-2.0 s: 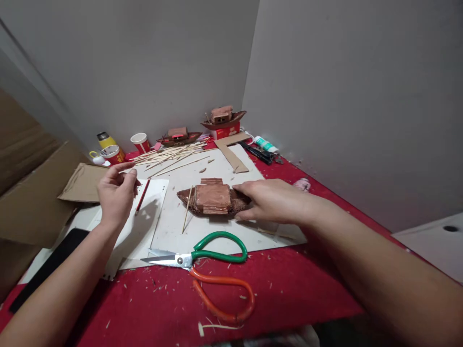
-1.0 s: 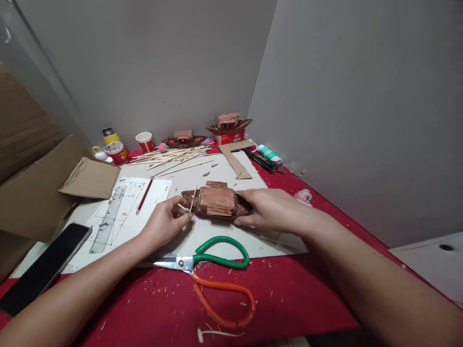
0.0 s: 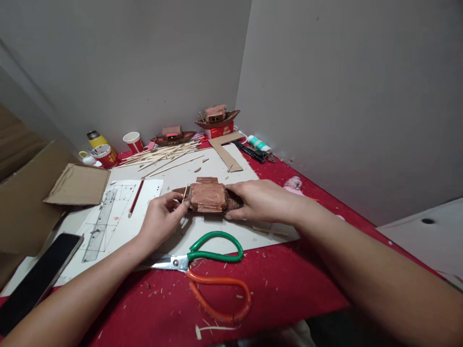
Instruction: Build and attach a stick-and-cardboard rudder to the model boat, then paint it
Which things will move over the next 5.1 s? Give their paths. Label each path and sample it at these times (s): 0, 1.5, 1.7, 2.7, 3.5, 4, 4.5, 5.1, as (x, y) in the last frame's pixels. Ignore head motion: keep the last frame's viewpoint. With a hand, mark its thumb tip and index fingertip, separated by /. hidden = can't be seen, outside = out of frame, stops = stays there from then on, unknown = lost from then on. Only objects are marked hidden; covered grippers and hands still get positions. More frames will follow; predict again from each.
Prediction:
left hand: (189, 202)/(189, 203) (185, 201)/(188, 201) (184, 200)/(188, 200) (182, 199)/(176, 188) (150, 182)/(149, 182) (153, 188)/(152, 183) (153, 193)/(154, 193) (150, 185)/(146, 202)
right hand: (228, 214)/(229, 202) (227, 213)/(228, 201) (227, 214)/(229, 202) (226, 212)/(232, 202) (231, 210)/(226, 185) (246, 159)/(254, 174) (246, 159)/(257, 175) (248, 154)/(264, 173)

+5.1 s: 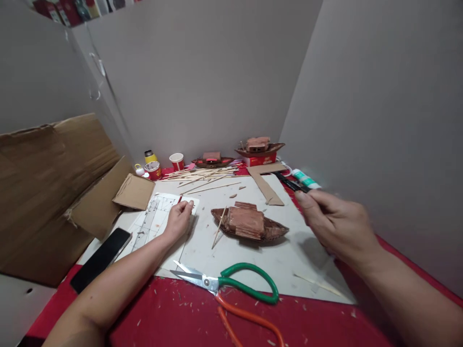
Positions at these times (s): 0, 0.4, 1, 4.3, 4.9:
left hand: (193, 202)/(187, 215) (191, 198)/(186, 205) (181, 204)/(176, 203) (171, 194)/(166, 194) (172, 200)/(170, 200)
right hand: (297, 196)/(314, 216) (310, 193)/(311, 206) (292, 202)/(288, 190) unknown

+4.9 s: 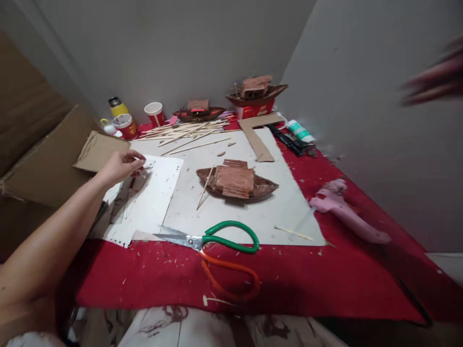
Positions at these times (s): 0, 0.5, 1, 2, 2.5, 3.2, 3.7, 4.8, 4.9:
scissors with green and orange handles: (203, 246) (203, 246) (203, 246) (203, 246) (203, 246) (203, 249) (258, 216) (285, 170) (281, 188)
L-shaped cardboard strip: (249, 131) (247, 134) (245, 126) (159, 129) (76, 132) (118, 127) (132, 119) (163, 59) (143, 53)
left hand: (146, 164)/(144, 164) (140, 172)/(140, 174) (146, 169)/(144, 173) (173, 165)/(179, 162) (110, 150)/(128, 158) (116, 143)/(140, 158) (140, 168)/(151, 167) (132, 167)/(148, 171) (120, 159)/(137, 164)

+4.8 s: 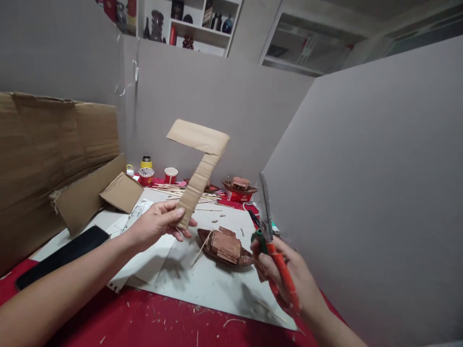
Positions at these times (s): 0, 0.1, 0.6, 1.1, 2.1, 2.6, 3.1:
scissors with green and orange handles: (269, 241) (267, 253) (254, 279) (233, 262) (191, 255) (277, 232) (254, 231)
L-shaped cardboard strip: (209, 161) (200, 155) (217, 170) (240, 185) (169, 205) stops
small corrugated cardboard piece: hidden hidden hidden hidden (156, 247) (153, 220) (164, 210)
left hand: (188, 211)/(190, 216) (184, 204)/(185, 209) (194, 227)/(195, 228) (200, 232)/(200, 244) (164, 237)/(160, 247) (160, 217)/(159, 221) (168, 215)/(165, 220)
right hand: (254, 250)/(252, 250) (257, 269)/(254, 265) (254, 303)/(260, 303) (228, 284)/(232, 278) (186, 264)/(208, 275) (268, 240)/(282, 254) (256, 235)/(263, 239)

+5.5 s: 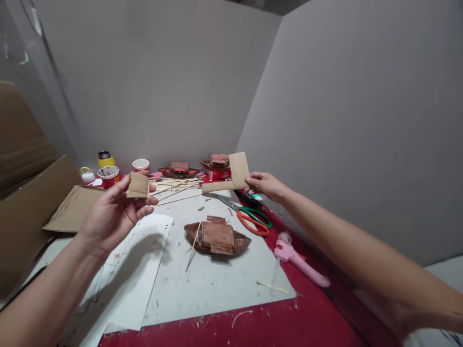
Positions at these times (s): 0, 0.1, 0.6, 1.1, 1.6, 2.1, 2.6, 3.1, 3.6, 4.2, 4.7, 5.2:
L-shaped cardboard strip: (236, 181) (239, 186) (263, 204) stops
small corrugated cardboard piece: (138, 185) (151, 186) (185, 206) (195, 234) (197, 235) (205, 242) (201, 240) (206, 232) (202, 237) (200, 238) (166, 188) (199, 215)
thin brown paper layer of cardboard: hidden hidden hidden hidden hidden hidden hidden hidden hidden (211, 224) outside hidden
left hand: (131, 178)/(147, 175) (143, 178)/(158, 176) (178, 189)/(184, 192) (193, 209)/(189, 208) (196, 210)/(189, 211) (202, 219)/(202, 218) (201, 217)/(199, 217) (221, 242)/(216, 222) (206, 250)/(219, 220) (209, 235)/(222, 221) (168, 192)/(166, 185) (193, 216)/(188, 205)
right hand: (246, 171)/(243, 167) (245, 176)/(243, 174) (236, 220)/(231, 220) (215, 257)/(199, 257) (214, 251)/(207, 259) (218, 257)/(214, 257) (218, 256)/(210, 260) (214, 249)/(212, 258) (211, 244)/(214, 256) (217, 240)/(218, 250) unknown

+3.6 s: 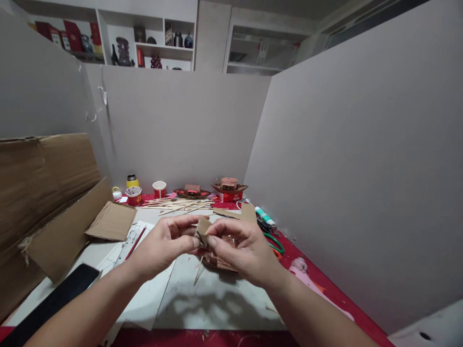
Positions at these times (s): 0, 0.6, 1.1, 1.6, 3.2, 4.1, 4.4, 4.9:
scissors with green and orange handles: (273, 243) (273, 243) (273, 243) (273, 243) hidden (276, 211) (263, 237) (247, 240)
small corrugated cardboard piece: (202, 234) (200, 233) (180, 201) (201, 220) (196, 224) (189, 222) (189, 221) (197, 226)
thin brown paper layer of cardboard: hidden (208, 225) (337, 193) hidden hidden hidden hidden hidden
left hand: (205, 244)/(215, 224) (205, 230)/(216, 224) (180, 203)/(179, 199) (196, 219)/(194, 214) (194, 218)/(189, 214) (191, 219)/(190, 212) (192, 221)/(191, 217) (200, 233)/(201, 226)
right hand: (207, 238)/(209, 248) (210, 235)/(212, 244) (378, 191)/(347, 203) (250, 223)/(238, 211) unknown

